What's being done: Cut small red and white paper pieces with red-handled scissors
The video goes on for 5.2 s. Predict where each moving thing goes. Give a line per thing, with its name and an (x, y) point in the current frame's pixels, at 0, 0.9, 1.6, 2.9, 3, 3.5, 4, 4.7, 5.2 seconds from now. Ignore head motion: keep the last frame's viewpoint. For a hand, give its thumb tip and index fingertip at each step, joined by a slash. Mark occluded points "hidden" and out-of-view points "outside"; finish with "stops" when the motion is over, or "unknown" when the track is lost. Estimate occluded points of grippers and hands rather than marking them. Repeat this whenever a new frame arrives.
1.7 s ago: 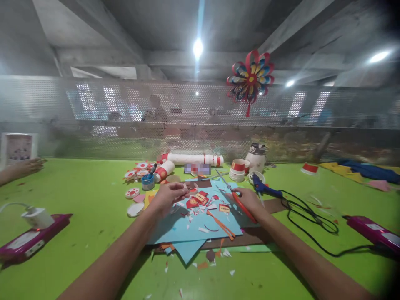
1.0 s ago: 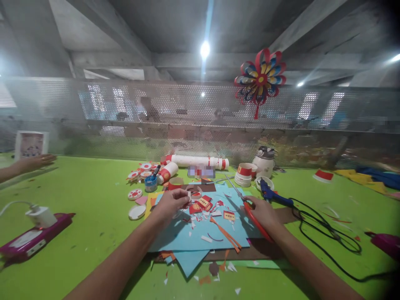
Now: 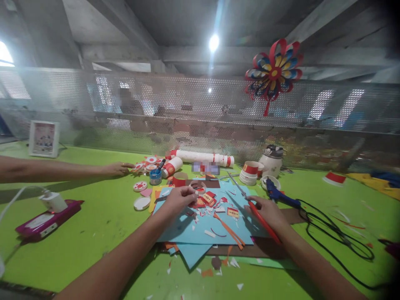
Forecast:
red-handled scissors: (249, 201) (250, 205) (249, 209) (255, 195) (254, 195) (252, 197) (249, 197) stops
left hand: (201, 198)/(197, 200) (194, 187)/(193, 188) (207, 202)/(203, 200) (192, 209)/(190, 211) (190, 203)/(188, 205) (186, 197)/(185, 200) (190, 189)/(189, 189) (186, 200)/(187, 202) (184, 200)/(182, 200)
right hand: (247, 205)/(247, 201) (251, 207)/(252, 202) (251, 211)/(251, 205) (248, 196)/(250, 190) (247, 197)/(249, 191) (246, 199)/(247, 193) (243, 200)/(247, 196) stops

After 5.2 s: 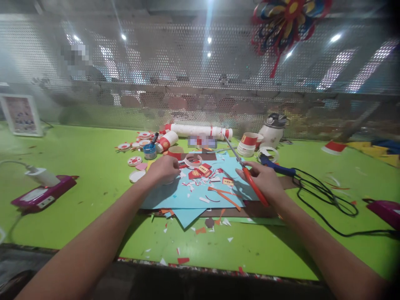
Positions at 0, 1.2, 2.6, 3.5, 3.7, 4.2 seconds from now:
red-handled scissors: (243, 166) (244, 167) (245, 160) (231, 170) stops
left hand: (179, 172)/(177, 172) (200, 198)/(204, 202) (204, 175)/(210, 178) (210, 180)/(218, 179) (208, 177)/(214, 164) (207, 169)/(208, 175)
right hand: (238, 171)/(240, 166) (238, 169)/(241, 166) (235, 164)/(231, 166) (219, 183)/(213, 171) (221, 178)/(219, 161) (220, 175)/(218, 161)

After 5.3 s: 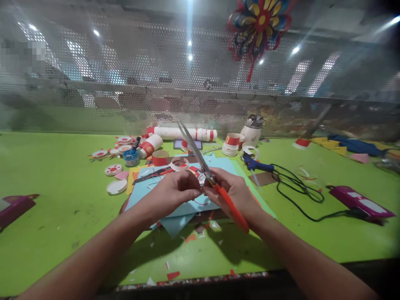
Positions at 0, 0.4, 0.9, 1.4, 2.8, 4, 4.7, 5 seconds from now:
red-handled scissors: (211, 180) (211, 181) (221, 177) (210, 177) (201, 199) stops
small red and white paper piece: (202, 187) (200, 183) (202, 184) (175, 159) (163, 155) stops
left hand: (203, 194)/(203, 192) (201, 188)/(199, 186) (203, 183)/(205, 189) (178, 159)/(179, 160) (165, 151)/(163, 154) (163, 150)/(160, 154) stops
right hand: (204, 191)/(199, 176) (202, 192)/(196, 179) (206, 186)/(203, 169) (200, 182)/(199, 182) (193, 204)/(197, 211) (193, 208)/(197, 212) stops

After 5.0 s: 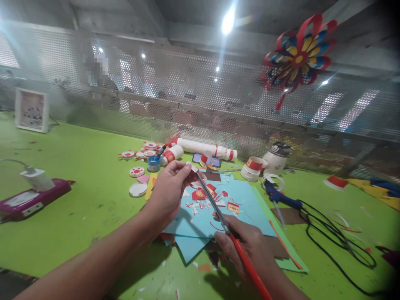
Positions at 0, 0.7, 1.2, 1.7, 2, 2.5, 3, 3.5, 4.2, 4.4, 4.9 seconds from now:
right hand: (216, 232)/(215, 238) (216, 231)/(215, 240) (215, 233)/(212, 230) (216, 233)/(212, 223) (215, 232)/(211, 221) (216, 232)/(211, 226) (214, 233)/(212, 229) (215, 234)/(212, 235) (214, 233)/(211, 231) (214, 233)/(212, 232) (214, 232)/(211, 228)

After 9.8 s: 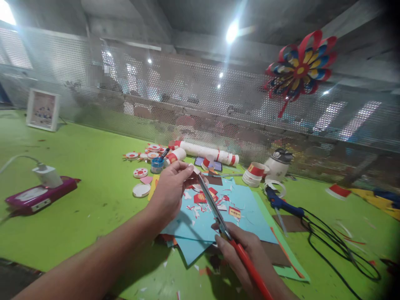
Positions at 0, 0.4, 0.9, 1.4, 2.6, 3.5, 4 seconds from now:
right hand: (218, 237)/(212, 235) (220, 238)/(214, 236) (223, 239)/(215, 240) (224, 238)/(213, 235) (228, 237)/(218, 239) (224, 241)/(214, 233) (222, 244)/(213, 231)

